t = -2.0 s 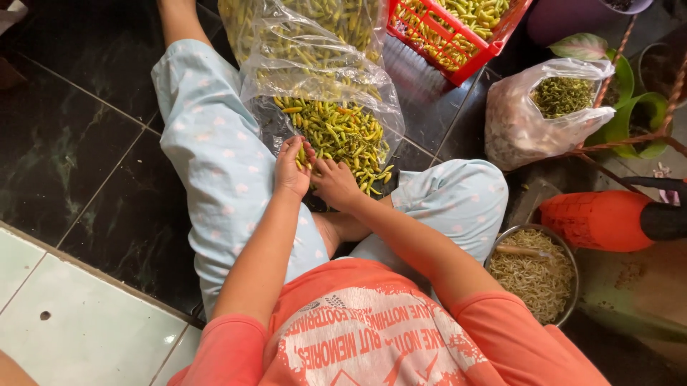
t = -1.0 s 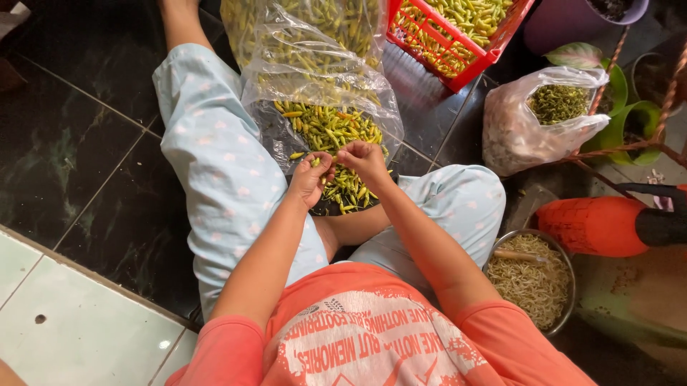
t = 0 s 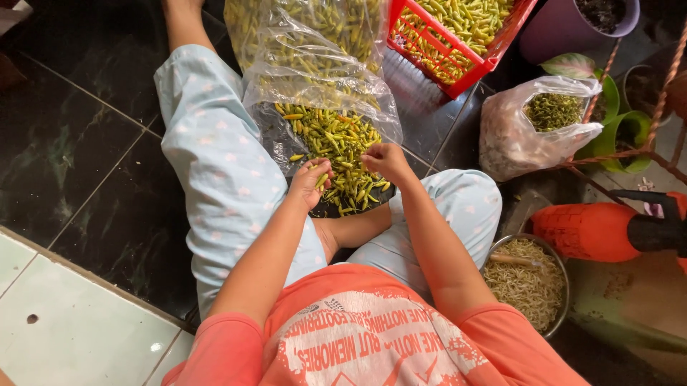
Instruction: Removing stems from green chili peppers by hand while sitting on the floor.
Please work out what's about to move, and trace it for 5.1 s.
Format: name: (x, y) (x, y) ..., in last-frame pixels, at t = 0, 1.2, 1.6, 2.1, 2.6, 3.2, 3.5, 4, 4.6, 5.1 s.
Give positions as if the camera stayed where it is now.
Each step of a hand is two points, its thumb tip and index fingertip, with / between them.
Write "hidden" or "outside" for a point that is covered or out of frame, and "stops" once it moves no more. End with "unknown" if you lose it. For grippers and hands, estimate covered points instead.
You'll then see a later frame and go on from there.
handful of green chili peppers: (320, 179) (315, 169) (326, 175) (292, 153) (289, 157) (315, 175) (324, 178) (326, 178) (308, 160) (308, 167)
left hand: (330, 162)/(326, 160) (305, 147)/(321, 153) (343, 164)/(339, 162) (286, 136)/(291, 130) (282, 141)/(285, 135) (321, 160)/(312, 158) (335, 165)/(330, 159) (339, 167)/(336, 163) (313, 143)/(315, 136) (313, 150)/(310, 146)
right hand: (362, 159)/(361, 159) (354, 170)/(354, 162) (342, 155)/(345, 156) (317, 160)/(311, 148) (324, 180)/(319, 168) (368, 151)/(364, 131) (359, 143)/(356, 130) (340, 162)/(342, 157) (332, 157)/(334, 160) (325, 164)/(323, 157)

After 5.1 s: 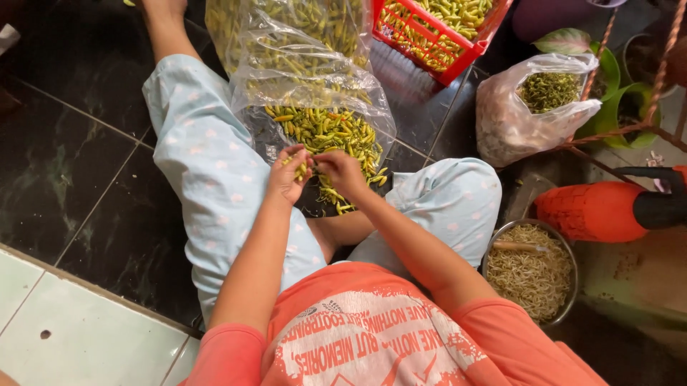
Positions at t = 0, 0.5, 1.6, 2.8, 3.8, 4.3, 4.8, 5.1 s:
handful of green chili peppers: (301, 168) (314, 171) (312, 170) (322, 177) (320, 178) (310, 171) (340, 169) (356, 151)
left hand: (304, 151)/(301, 146) (321, 152)/(319, 151) (310, 149)/(312, 153) (329, 161)/(330, 157) (324, 155)/(324, 157) (310, 149)/(309, 151) (347, 163)/(344, 154) (319, 156)/(330, 144)
right hand: (316, 164)/(314, 157) (325, 152)/(329, 152) (359, 170)/(361, 165) (353, 138)/(352, 138) (329, 162)/(330, 164) (326, 159)/(326, 159) (352, 159)/(336, 145) (360, 132)/(352, 132)

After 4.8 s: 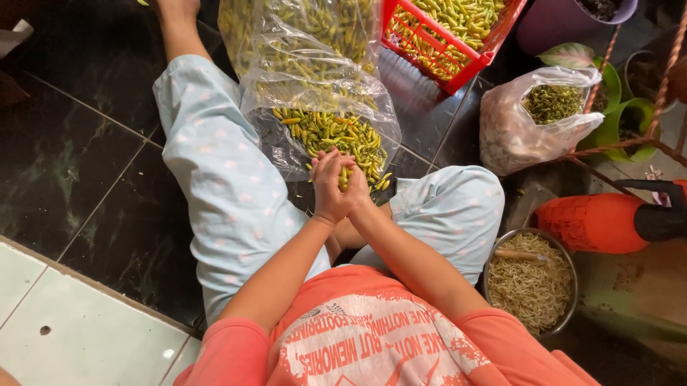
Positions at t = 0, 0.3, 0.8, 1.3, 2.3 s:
handful of green chili peppers: (343, 177) (359, 159) hidden hidden hidden
left hand: (350, 171)/(349, 162) (325, 164)/(336, 152) (267, 151)/(281, 143) (275, 150)/(292, 147) (302, 156)/(310, 160)
right hand: (355, 167)/(340, 153) (364, 141)/(356, 140) (350, 132)/(348, 123) (339, 190)/(330, 179) (357, 151)/(358, 142)

